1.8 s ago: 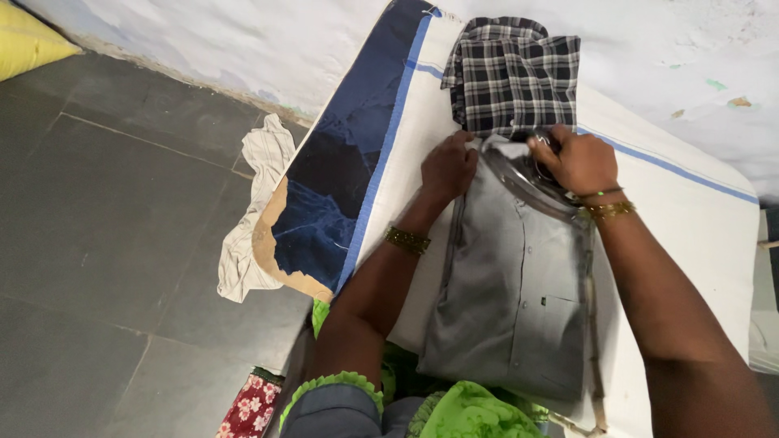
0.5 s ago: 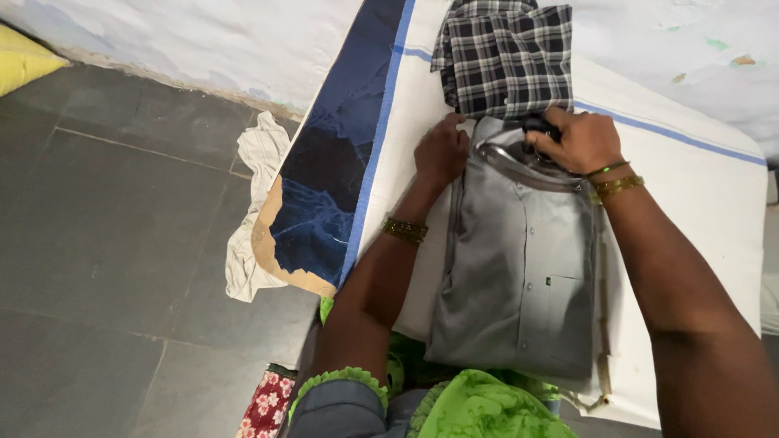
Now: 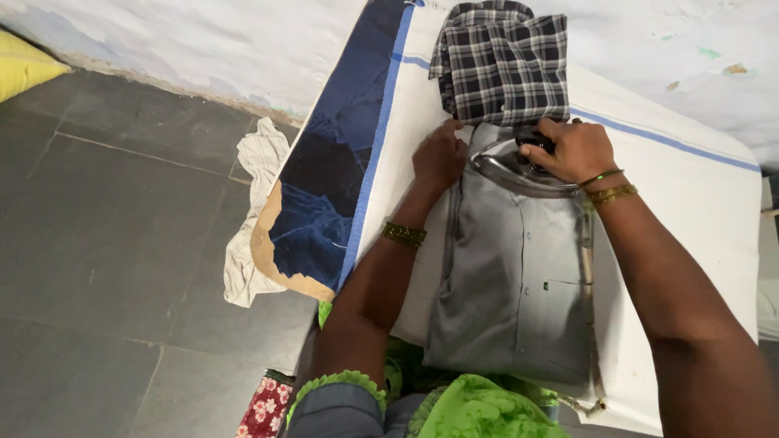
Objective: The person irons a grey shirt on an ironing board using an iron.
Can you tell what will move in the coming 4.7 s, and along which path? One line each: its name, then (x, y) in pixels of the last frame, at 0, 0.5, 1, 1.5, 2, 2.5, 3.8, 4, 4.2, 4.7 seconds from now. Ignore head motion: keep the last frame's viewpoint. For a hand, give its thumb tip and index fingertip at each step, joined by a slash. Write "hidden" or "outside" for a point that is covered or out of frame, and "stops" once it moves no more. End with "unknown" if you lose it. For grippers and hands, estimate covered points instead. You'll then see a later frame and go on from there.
steel clothes iron with black handle: (531, 162) (528, 156) (530, 158) (529, 161) (530, 159) (529, 161) (529, 155) (541, 161) (559, 179) (577, 216)
left hand: (460, 141)/(458, 124) (461, 143)/(459, 125) (459, 141)/(458, 123) (459, 142)/(458, 125) (458, 142)/(458, 124) (458, 143)/(460, 126) (467, 147)/(455, 135) (478, 156)/(462, 138) (479, 153)/(465, 138) (514, 196)/(515, 160)
right hand: (520, 148)/(545, 137) (518, 133)/(543, 124) (519, 134)/(545, 124) (520, 138)/(545, 130) (519, 134)/(543, 122) (520, 137)/(548, 132) (514, 115)/(542, 122) (528, 120)/(549, 128) (553, 142)/(574, 157) (582, 177)/(595, 198)

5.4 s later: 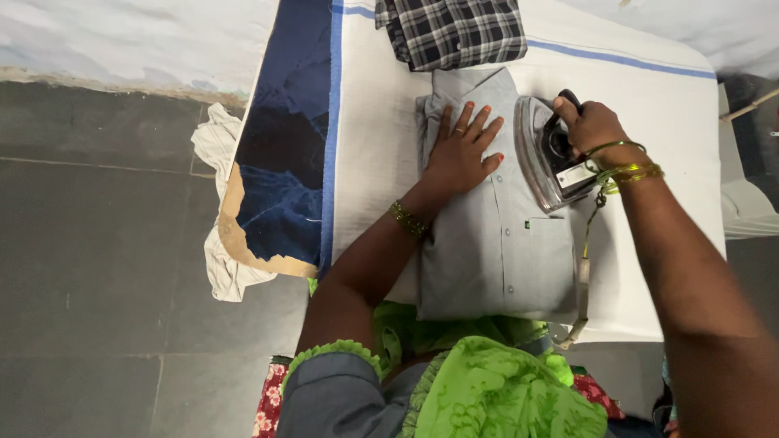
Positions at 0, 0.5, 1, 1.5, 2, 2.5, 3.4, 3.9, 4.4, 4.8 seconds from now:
steel clothes iron with black handle: (554, 152) (558, 175) (576, 251) (549, 198) (538, 218) (532, 225) (530, 222) (528, 239) (525, 183) (526, 228)
left hand: (498, 157)/(498, 119) (494, 160)/(494, 122) (483, 158)/(484, 120) (476, 151)/(486, 116) (475, 154)/(486, 123) (473, 155)/(479, 124) (465, 153)/(477, 127) (481, 205)/(481, 164) (471, 207)/(468, 168) (470, 208)/(468, 168)
right hand: (554, 100)/(575, 143) (567, 125)/(575, 156) (599, 215)/(595, 235) (567, 149)/(560, 176) (555, 175)/(546, 196) (548, 216)/(567, 188) (543, 219)/(558, 187) (530, 246)/(557, 206) (531, 176)/(551, 145) (535, 228)/(554, 192)

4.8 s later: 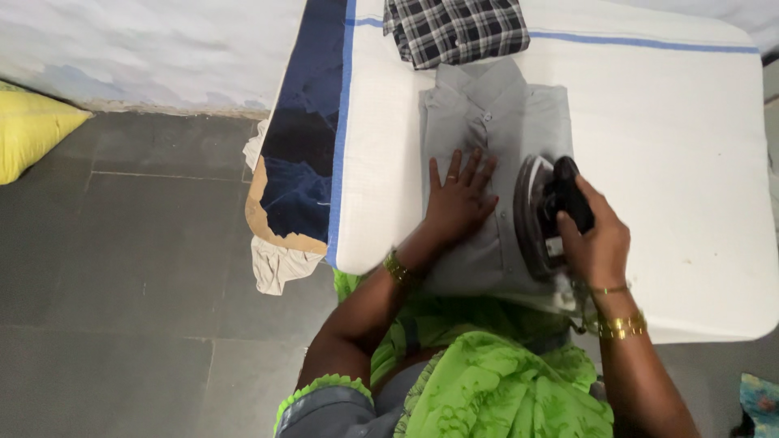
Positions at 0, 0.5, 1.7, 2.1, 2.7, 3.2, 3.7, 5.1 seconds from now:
steel clothes iron with black handle: (550, 217) (546, 165) (539, 177) (550, 196) (556, 208) (555, 199) (552, 231) (449, 181)
left hand: (495, 200)/(492, 158) (493, 199)/(491, 160) (489, 199)/(483, 158) (489, 202)/(482, 161) (489, 203)/(483, 162) (487, 206)/(481, 169) (435, 251)/(433, 220) (408, 250)/(399, 223)
right hand: (561, 216)/(579, 176) (557, 155)/(573, 120) (551, 170)/(566, 134) (563, 193)/(583, 157) (567, 204)/(586, 165) (560, 189)/(581, 156) (564, 231)/(578, 189) (451, 169)/(463, 133)

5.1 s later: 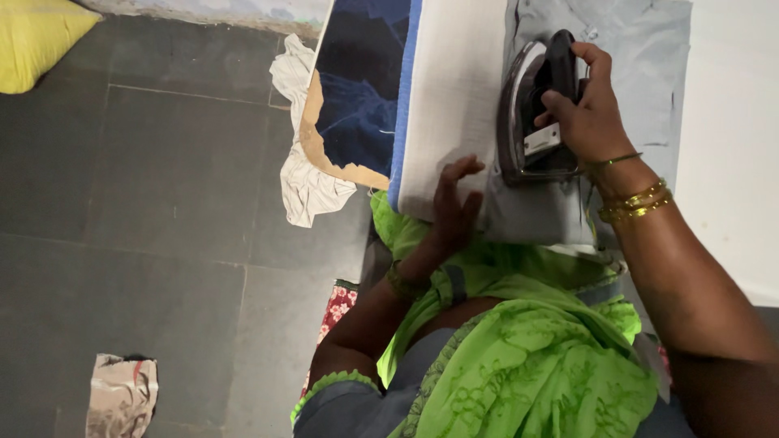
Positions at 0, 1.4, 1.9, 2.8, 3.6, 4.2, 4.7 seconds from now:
steel clothes iron with black handle: (539, 112) (527, 181) (533, 114) (534, 101) (537, 94) (547, 153) (519, 118)
left hand: (481, 190)/(472, 158) (484, 194)/(478, 167) (484, 188)/(482, 163) (486, 193)/(483, 166) (494, 199)/(491, 170) (567, 154)/(539, 82) (520, 113)/(510, 45)
right hand: (546, 97)/(571, 50) (536, 184)/(560, 139) (541, 97)/(570, 53) (542, 80)/(569, 35) (546, 70)/(573, 27) (643, 116)/(650, 98) (638, 125)/(640, 116)

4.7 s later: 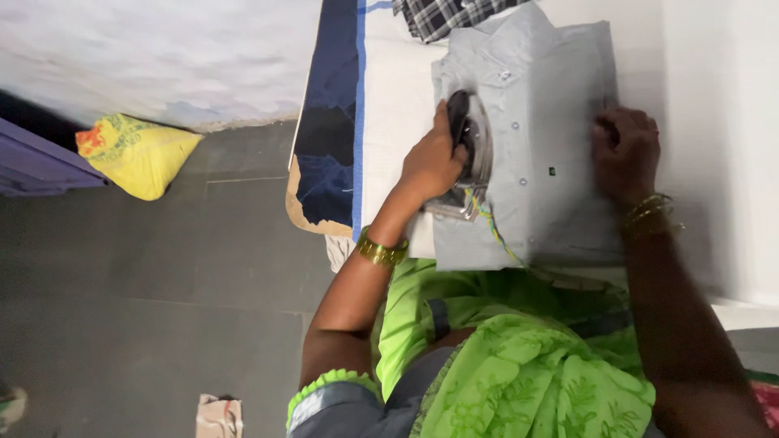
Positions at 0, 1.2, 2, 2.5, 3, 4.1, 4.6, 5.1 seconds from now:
steel clothes iron with black handle: (463, 156) (453, 228) (454, 244) (492, 174) (451, 187) (476, 140) (453, 152) (431, 205)
left hand: (461, 152)/(437, 99) (447, 235)/(439, 202) (442, 241)/(443, 211) (487, 176)/(487, 142) (446, 172)/(445, 148) (471, 120)/(464, 97) (439, 131)/(437, 114) (411, 202)/(423, 176)
right hand: (600, 133)/(601, 124) (574, 144)/(580, 132) (568, 145)/(575, 133) (570, 144)/(574, 130) (573, 146)/(578, 131) (571, 142)/(574, 131) (574, 142)/(577, 131) (572, 144)/(575, 137)

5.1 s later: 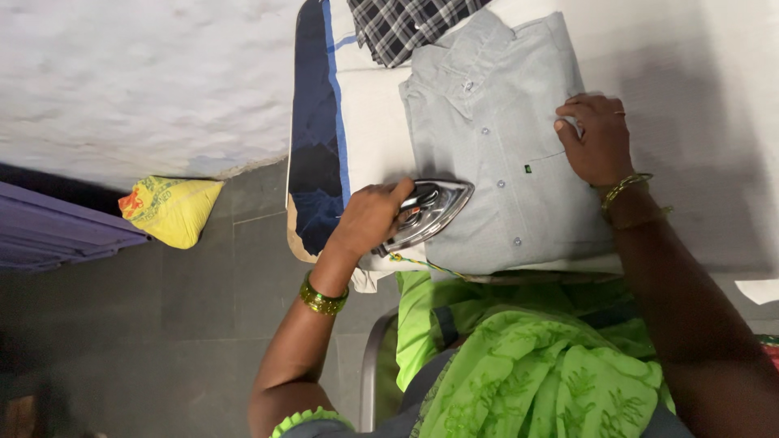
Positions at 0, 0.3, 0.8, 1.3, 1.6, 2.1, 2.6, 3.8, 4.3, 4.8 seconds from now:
steel clothes iron with black handle: (421, 213) (410, 237) (419, 213) (449, 210) (440, 160) (434, 208) (444, 172) (445, 246) (490, 241) (463, 257)
left hand: (402, 213)/(407, 186) (398, 243)/(398, 222) (417, 210)/(400, 192) (429, 190)/(435, 193) (423, 128)/(427, 133) (427, 184)/(427, 189) (437, 139)/(435, 149) (449, 242)/(436, 229) (496, 243)/(481, 218) (468, 260)/(454, 237)
right hand: (559, 125)/(562, 117) (557, 125)/(562, 118) (565, 121)/(567, 116) (567, 122)/(569, 117) (565, 122)/(565, 113) (565, 125)/(566, 115) (568, 120)/(569, 114) (576, 126)/(574, 121) stops

